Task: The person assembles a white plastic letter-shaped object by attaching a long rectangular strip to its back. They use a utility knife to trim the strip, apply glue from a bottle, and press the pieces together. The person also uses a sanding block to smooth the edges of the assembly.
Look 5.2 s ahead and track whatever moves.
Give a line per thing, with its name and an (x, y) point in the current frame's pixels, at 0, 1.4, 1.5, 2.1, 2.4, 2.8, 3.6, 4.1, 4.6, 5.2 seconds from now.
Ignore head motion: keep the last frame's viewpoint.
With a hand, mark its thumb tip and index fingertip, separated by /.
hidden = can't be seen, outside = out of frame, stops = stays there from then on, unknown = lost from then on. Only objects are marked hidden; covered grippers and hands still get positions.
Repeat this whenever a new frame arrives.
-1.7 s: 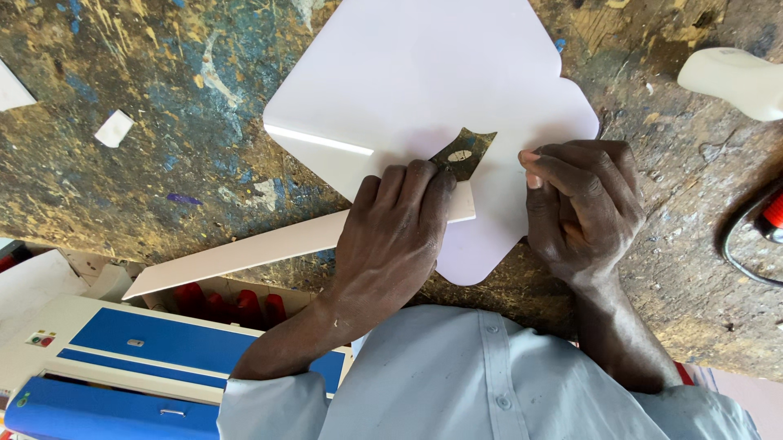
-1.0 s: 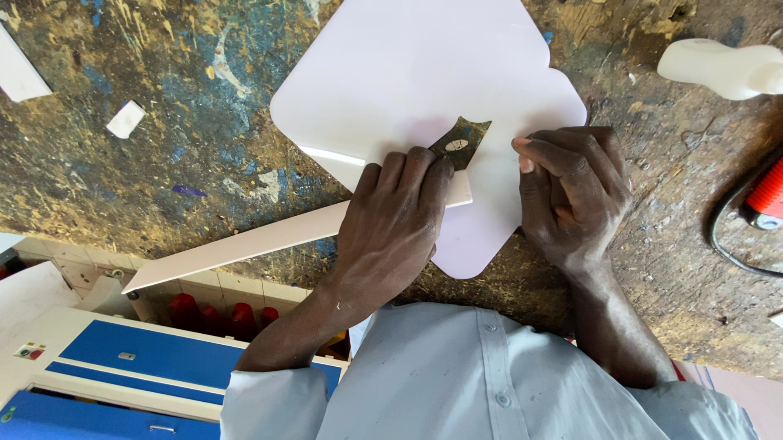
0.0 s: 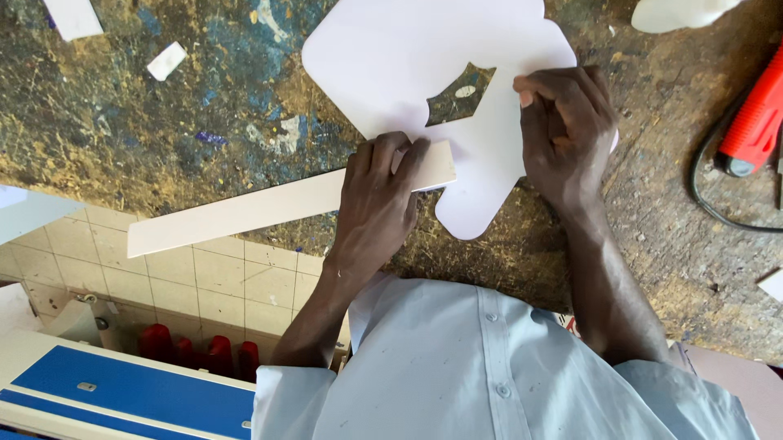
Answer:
left hand: (407, 190)/(422, 140) (425, 187)/(428, 120) (419, 189)/(428, 121) (420, 189)/(418, 116) (420, 191)/(419, 117) (419, 188)/(419, 116) (418, 188)/(419, 117) (417, 186)/(418, 116) (418, 185)/(419, 116) (423, 184)/(417, 116)
right hand: (527, 86)/(519, 88) (521, 96)/(513, 90) (520, 96)/(513, 90) (520, 98)/(513, 90) (519, 97)/(513, 89) (520, 98)/(513, 90) (505, 116)/(480, 107) (504, 104)/(497, 74) (502, 101)/(494, 74) (502, 100)/(485, 76)

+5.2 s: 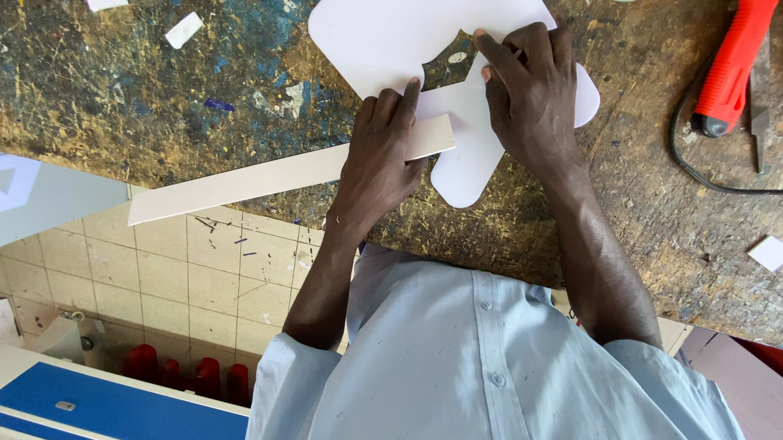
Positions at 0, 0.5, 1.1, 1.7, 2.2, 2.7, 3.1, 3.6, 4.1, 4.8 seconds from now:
right hand: (493, 62)/(477, 37) (492, 64)/(477, 39) (491, 64)/(477, 38) (493, 63)/(478, 39) (494, 70)/(477, 38) (489, 57)/(465, 27) (488, 68)/(458, 38) (462, 90)/(434, 65) (452, 87)/(417, 64) (460, 83)/(425, 64)

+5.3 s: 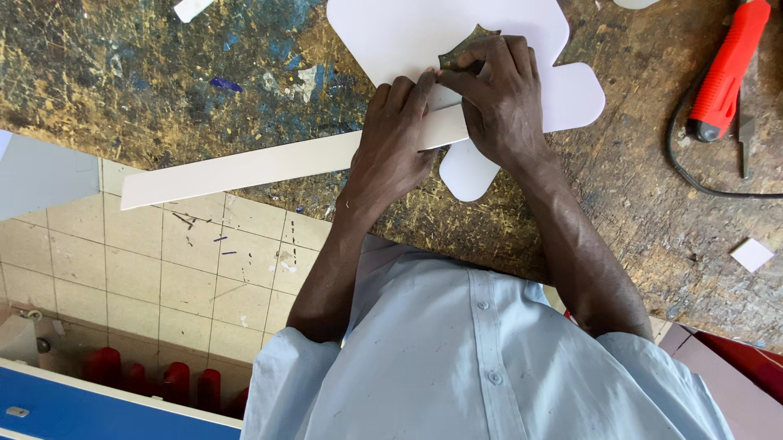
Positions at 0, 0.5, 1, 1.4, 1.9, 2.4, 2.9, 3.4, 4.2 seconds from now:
white plastic letter-shaped cutout: (450, 44) (450, 44) (450, 44) (454, 39) (449, 42) (453, 38) (452, 40) (445, 49) (485, 75)
long white plastic strip: (296, 159) (298, 158) (302, 158) (300, 156) (292, 142) (301, 131) (297, 133) (293, 133) (311, 109)
left hand: (430, 145)/(432, 73) (433, 144)/(431, 72) (429, 147)/(434, 71) (426, 144)/(447, 92) (429, 125)/(439, 111) (439, 106)/(445, 95) (428, 102)/(445, 97) (423, 106)/(442, 101) (439, 71)/(469, 57)
right hand: (467, 79)/(437, 71) (460, 81)/(435, 82) (485, 60)/(472, 40) (466, 117)/(504, 44) (478, 132)/(510, 31) (477, 128)/(506, 37) (478, 129)/(506, 45) (487, 127)/(493, 34) (531, 47)/outside

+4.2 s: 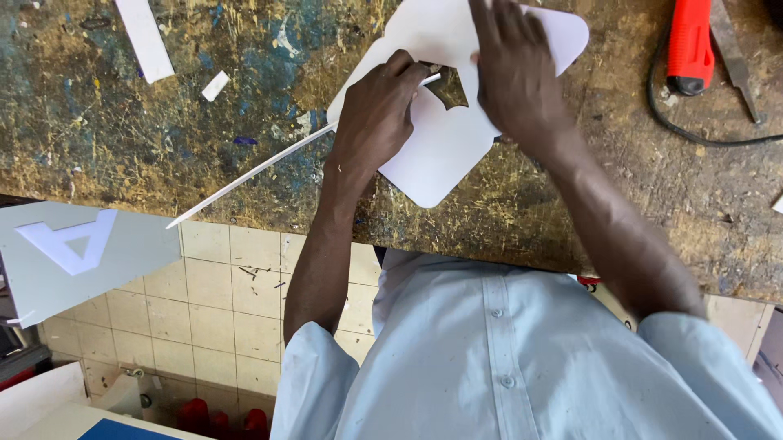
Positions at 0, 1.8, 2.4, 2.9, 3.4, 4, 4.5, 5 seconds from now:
white plastic letter-shaped cutout: (450, 83) (459, 120) stops
long white plastic strip: (303, 143) (300, 97) (306, 121) (314, 121) (312, 124) (309, 129) (308, 126) (299, 120)
left hand: (405, 89)/(428, 71) (427, 83)/(436, 56) (426, 122)/(424, 101) (383, 115)/(388, 107) (424, 122)/(416, 76) (403, 121)/(422, 87) (425, 100)/(439, 81) (440, 96)/(443, 87)

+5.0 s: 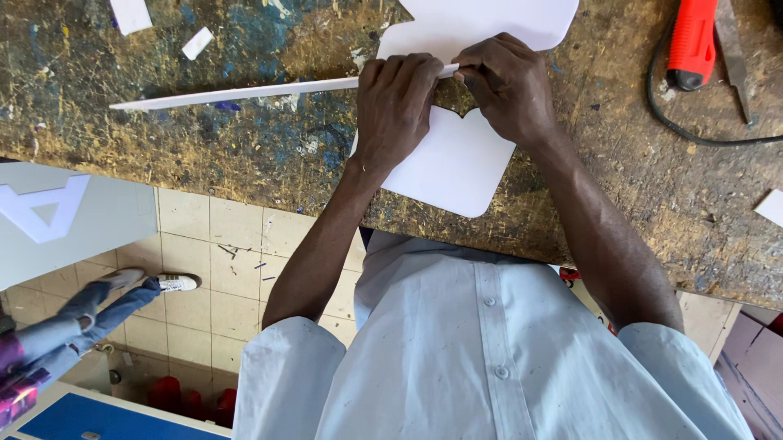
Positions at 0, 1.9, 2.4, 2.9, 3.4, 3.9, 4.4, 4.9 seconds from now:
white plastic letter-shaped cutout: (458, 98) (456, 125) (455, 104) (456, 101) stops
long white plastic strip: (288, 89) (291, 84) (294, 85) (294, 86) (289, 85) (278, 83) (286, 81) (295, 66)
right hand: (459, 67)/(459, 62) (485, 137)/(478, 119) (491, 134)/(476, 120) (490, 134)/(476, 120) (484, 133)/(475, 119) outside outside outside

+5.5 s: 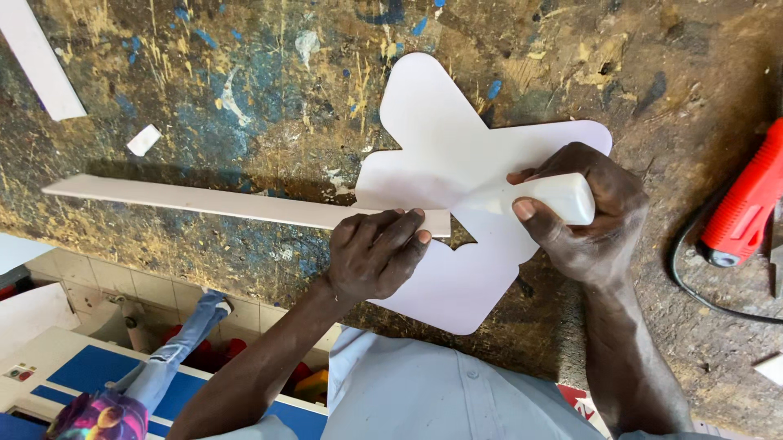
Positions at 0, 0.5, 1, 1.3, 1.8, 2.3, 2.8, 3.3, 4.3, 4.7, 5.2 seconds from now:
long white plastic strip: (251, 207) (249, 206) (246, 210) (237, 233) (230, 247) (232, 234) (233, 234) (237, 233) (227, 224) (236, 226) (235, 232)
white glue bottle with nozzle: (548, 199) (549, 200) (530, 197) (540, 180) (530, 191) (543, 165) (631, 111) (660, 103) stops
small dark spray bottle with cream nozzle: hidden hidden hidden hidden outside outside outside outside outside (564, 196) (529, 216)
left hand: (422, 237)/(428, 231) (422, 237)/(428, 231) (423, 226)/(430, 231) (429, 230)/(426, 235) (422, 230)/(423, 237) (421, 219)/(426, 222) (419, 217)/(427, 224) (421, 216)/(423, 224) (422, 217)/(425, 218) (418, 218)/(422, 225) (417, 222)/(420, 233)
right hand: (519, 201)/(526, 186) (521, 202)/(525, 184) (501, 194)/(521, 182) (509, 183)/(532, 176) (499, 185)/(523, 198) (523, 160)/(534, 155) (581, 116)/(647, 76) (703, 111)/(751, 106) outside (533, 181)/(546, 169) (583, 176)/(497, 195)

